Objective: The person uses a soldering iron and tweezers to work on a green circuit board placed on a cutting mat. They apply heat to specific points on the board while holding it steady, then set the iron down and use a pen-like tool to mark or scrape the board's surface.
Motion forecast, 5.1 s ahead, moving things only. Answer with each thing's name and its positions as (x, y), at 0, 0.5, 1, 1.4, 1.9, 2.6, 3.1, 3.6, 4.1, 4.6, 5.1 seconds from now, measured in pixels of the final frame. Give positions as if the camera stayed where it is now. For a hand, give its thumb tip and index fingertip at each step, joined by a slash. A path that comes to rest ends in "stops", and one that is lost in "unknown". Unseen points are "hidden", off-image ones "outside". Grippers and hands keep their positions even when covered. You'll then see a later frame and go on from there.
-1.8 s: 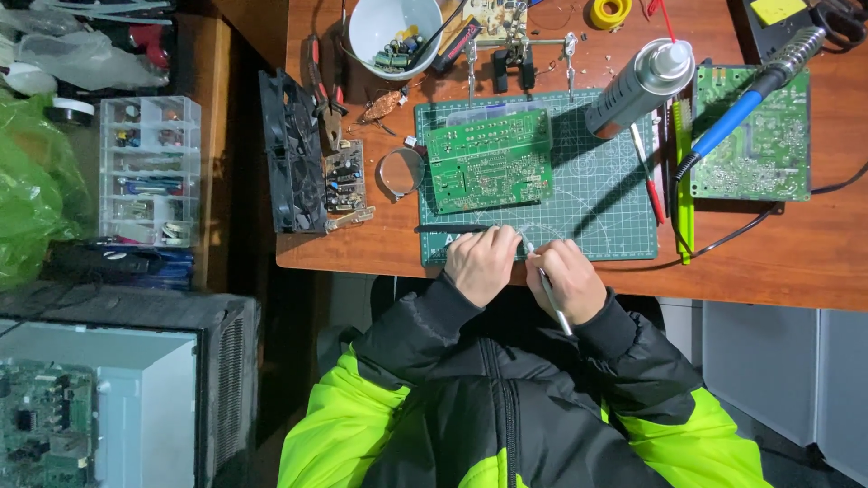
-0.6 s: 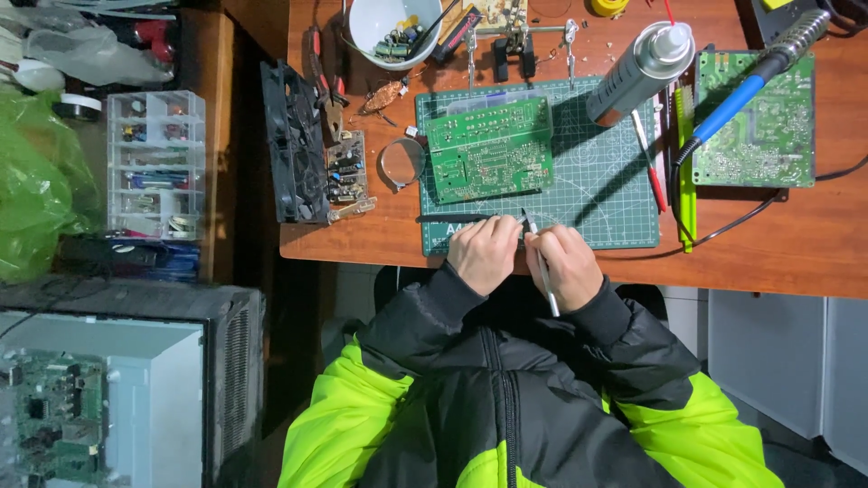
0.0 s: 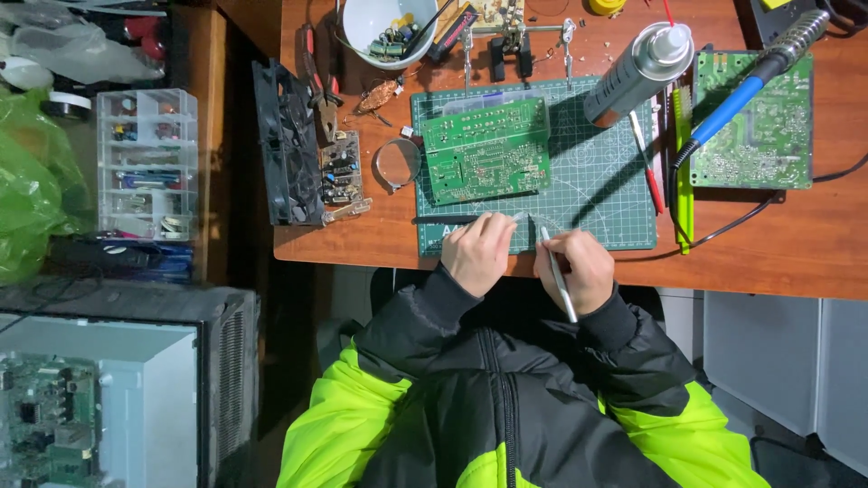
small component with thin wire leads: (517, 218) (519, 216) (525, 216) (547, 213) (542, 212) (522, 220) stops
left hand: (517, 224)/(505, 232) (516, 225)/(507, 229) (521, 225)/(515, 227) (542, 222)/(534, 228) (537, 222)/(527, 224) (520, 229)/(509, 230) (519, 229)/(508, 232) (519, 229)/(504, 234) (518, 230)/(505, 238) (516, 231)/(504, 241) (516, 230)/(505, 245)

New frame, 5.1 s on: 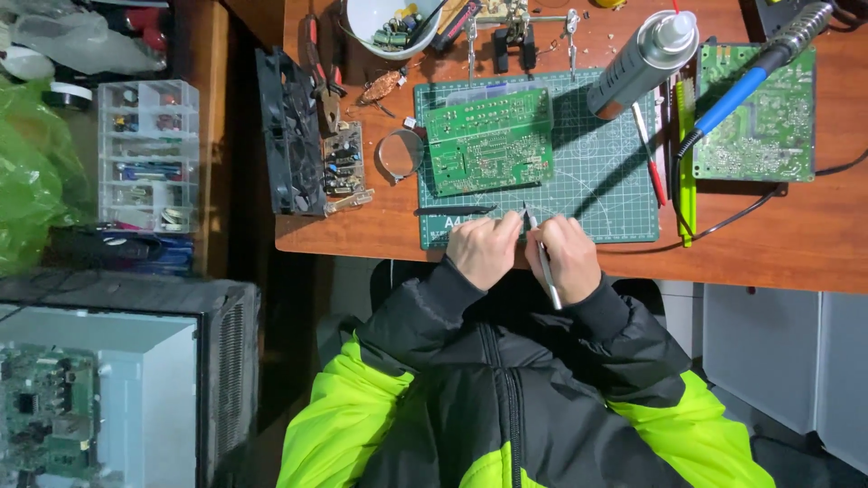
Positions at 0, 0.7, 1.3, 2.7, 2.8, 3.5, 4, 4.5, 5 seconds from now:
silver craft knife: (542, 258) (553, 257) (564, 261) (549, 266) (547, 265) (542, 253) (559, 253) stops
right hand: (536, 233)/(539, 245) (550, 231)/(551, 244) (555, 232)/(559, 244) (533, 240)/(541, 251) (533, 239)/(540, 251) (531, 230)/(536, 241) (553, 226)/(556, 239) (560, 220)/(560, 236) (561, 225)/(564, 234)

